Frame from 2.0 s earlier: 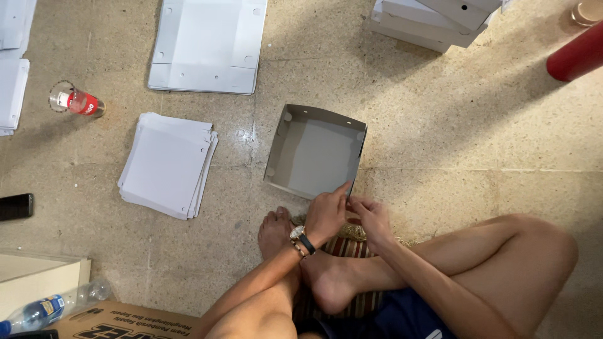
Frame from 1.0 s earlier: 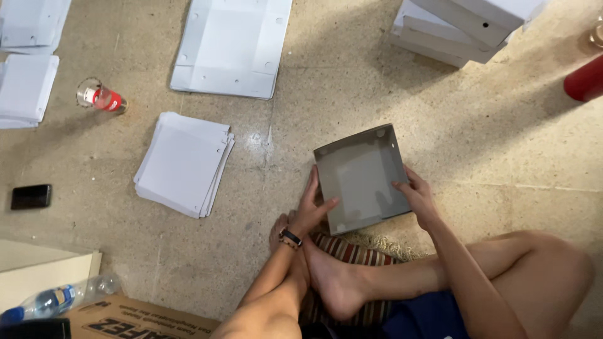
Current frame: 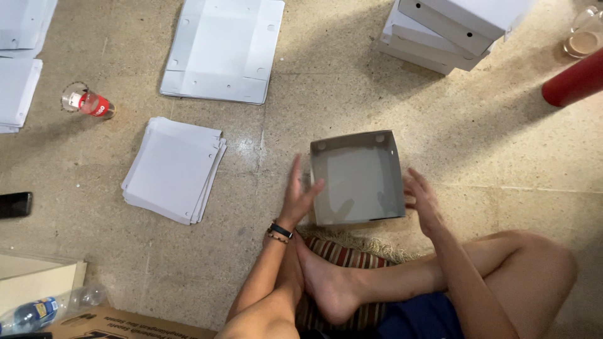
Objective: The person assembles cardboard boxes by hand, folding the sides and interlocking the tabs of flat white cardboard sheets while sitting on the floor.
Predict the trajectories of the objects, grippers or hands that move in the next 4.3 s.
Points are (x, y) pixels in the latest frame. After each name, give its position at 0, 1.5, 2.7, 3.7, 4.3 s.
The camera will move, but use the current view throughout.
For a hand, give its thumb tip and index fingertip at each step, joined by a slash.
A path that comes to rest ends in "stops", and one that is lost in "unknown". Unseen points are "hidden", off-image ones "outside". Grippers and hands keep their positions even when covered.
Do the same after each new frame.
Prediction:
open cardboard box with grey interior: (357, 178) (348, 171) (333, 171) (385, 119) (385, 119)
white and grey cardboard lid sheet: (171, 169) (171, 169) (161, 162) (170, 174) (32, 173)
left hand: (321, 179)/(296, 156) (309, 185)/(291, 156) (196, 189)/(181, 183) (139, 186)/(137, 175) outside
right hand: (405, 178)/(410, 169) (395, 195)/(411, 177) (273, 244)/(277, 244) (407, 178)/(409, 175) (404, 177)/(412, 172)

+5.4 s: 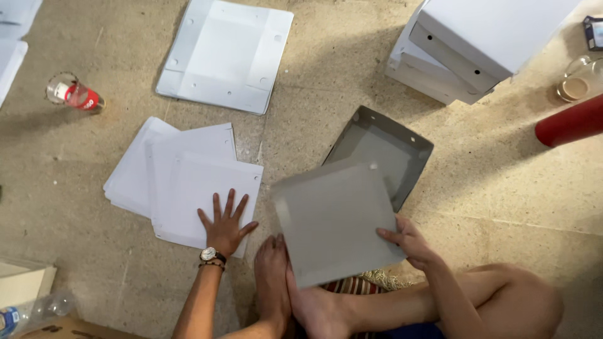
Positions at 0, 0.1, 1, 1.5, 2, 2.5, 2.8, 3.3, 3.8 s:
white and grey cardboard lid sheet: (337, 222) (352, 202) (342, 222) (365, 291) (372, 289) (371, 291) (382, 286) (369, 218) (339, 232)
flat white cardboard sheet: (208, 202) (202, 195) (195, 195) stops
left hand: (258, 220)/(247, 196) (249, 215)/(237, 190) (321, 243)/(292, 188) (337, 215)/(345, 206) (346, 214)/(354, 204) (342, 222)/(352, 231) (352, 217)/(368, 224) (347, 229)/(341, 228) (351, 240)/(349, 236)
right hand: (377, 229)/(375, 218) (387, 219)/(388, 208) (390, 253)/(384, 243) (389, 229)/(384, 207) (369, 222)/(368, 203) (371, 217)/(365, 210) (385, 220)/(386, 212) (367, 237)/(368, 233) (369, 245)/(368, 239)

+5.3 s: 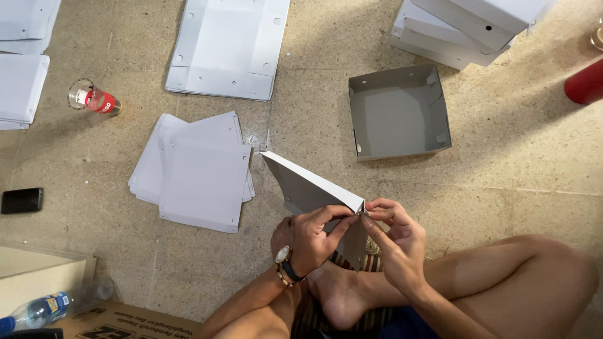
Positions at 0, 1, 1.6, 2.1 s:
right hand: (365, 221)/(367, 220) (359, 222)/(355, 209) (360, 220)/(353, 209) (365, 213)/(363, 200)

